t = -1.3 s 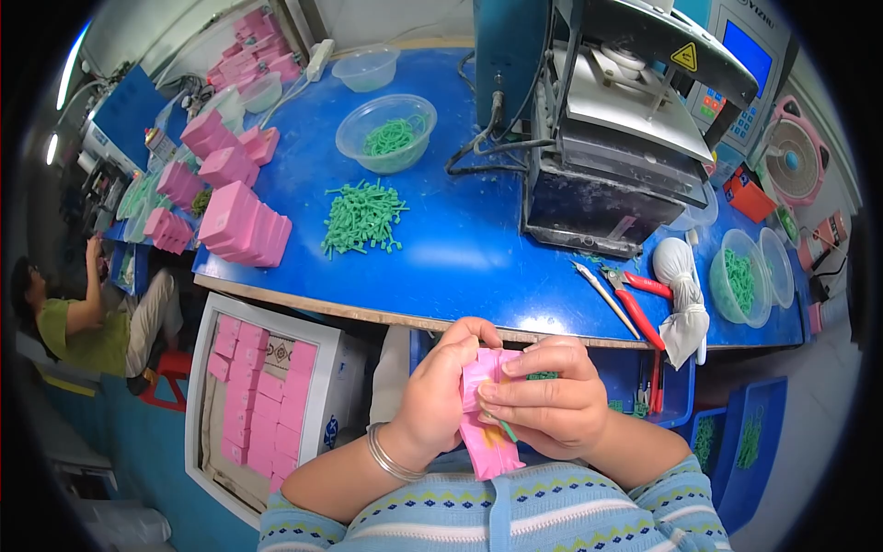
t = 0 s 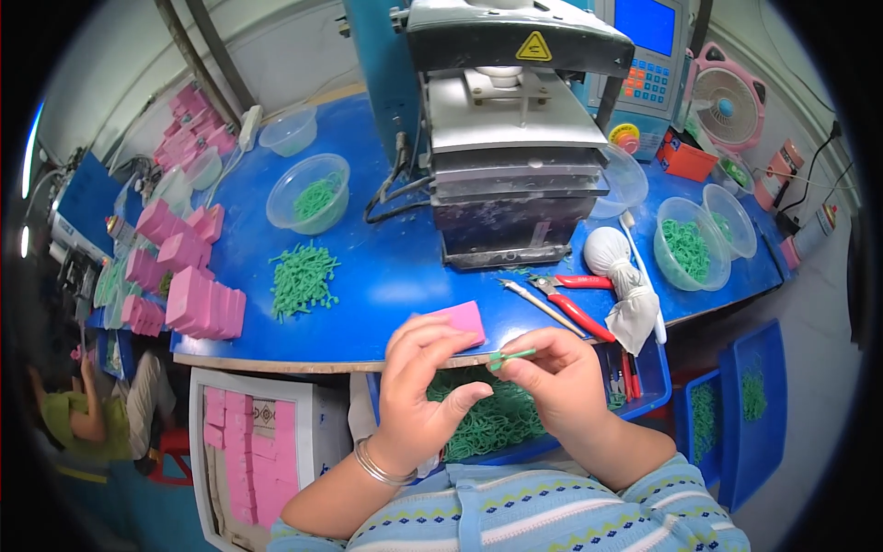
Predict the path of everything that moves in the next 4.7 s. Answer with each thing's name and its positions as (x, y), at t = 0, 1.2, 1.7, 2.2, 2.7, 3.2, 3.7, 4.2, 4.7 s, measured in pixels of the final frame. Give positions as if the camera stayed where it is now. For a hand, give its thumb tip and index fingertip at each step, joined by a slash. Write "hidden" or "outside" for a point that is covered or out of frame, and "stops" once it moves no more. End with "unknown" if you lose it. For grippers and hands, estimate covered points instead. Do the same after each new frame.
pink silicone mold with yellow marks: (457, 326) (424, 386) (423, 411) (416, 398) (431, 415) (459, 423) (452, 437) (447, 416) (458, 405)
white cloth powder pouch: (622, 282) (622, 282) (612, 265) (503, 418) (603, 271) (620, 293) stops
left hand: (496, 393)/(470, 343) (382, 380)/(419, 353) (390, 353)/(430, 411) (379, 365)/(427, 374) (381, 388)/(424, 379) (440, 409)/(440, 389) (444, 435)/(442, 406) (440, 425)/(442, 393) (454, 430)/(448, 379)
right hand: (512, 360)/(503, 351) (467, 451)/(469, 411) (622, 294)/(624, 260) (530, 436)/(505, 422) (609, 301)/(615, 271) (460, 418)/(469, 402) (460, 432)/(458, 412) (466, 426)/(460, 394) (456, 415)/(468, 389)

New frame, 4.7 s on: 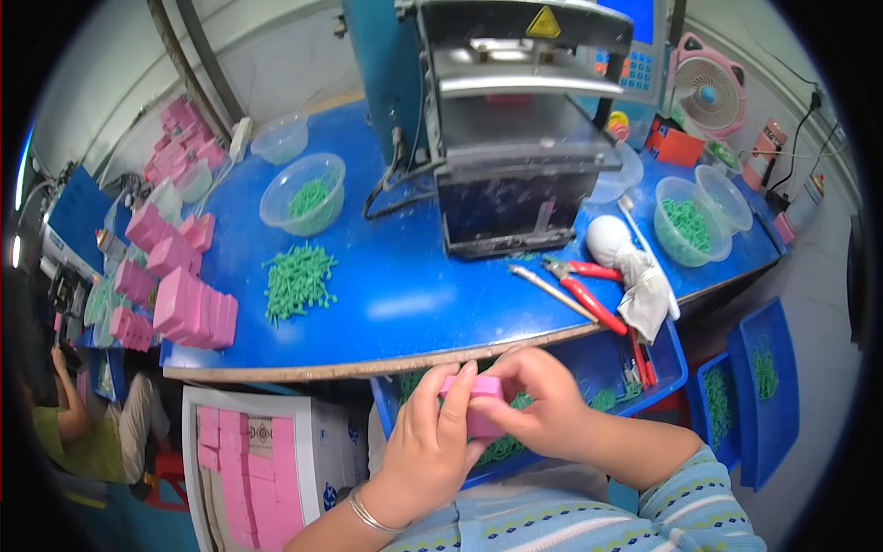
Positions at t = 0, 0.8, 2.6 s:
pink silicone mold with yellow marks: (476, 403) (362, 369) (408, 285)
clear plastic plate: (521, 135) (536, 346) (576, 314)
plain pink silicone mold block: (508, 99) (550, 295) (578, 193)
left hand: (472, 433)/(465, 374) (427, 409)/(345, 307) (433, 305)/(388, 258)
right hand: (476, 413)/(486, 384) (611, 393)/(542, 365) (692, 352)/(612, 321)

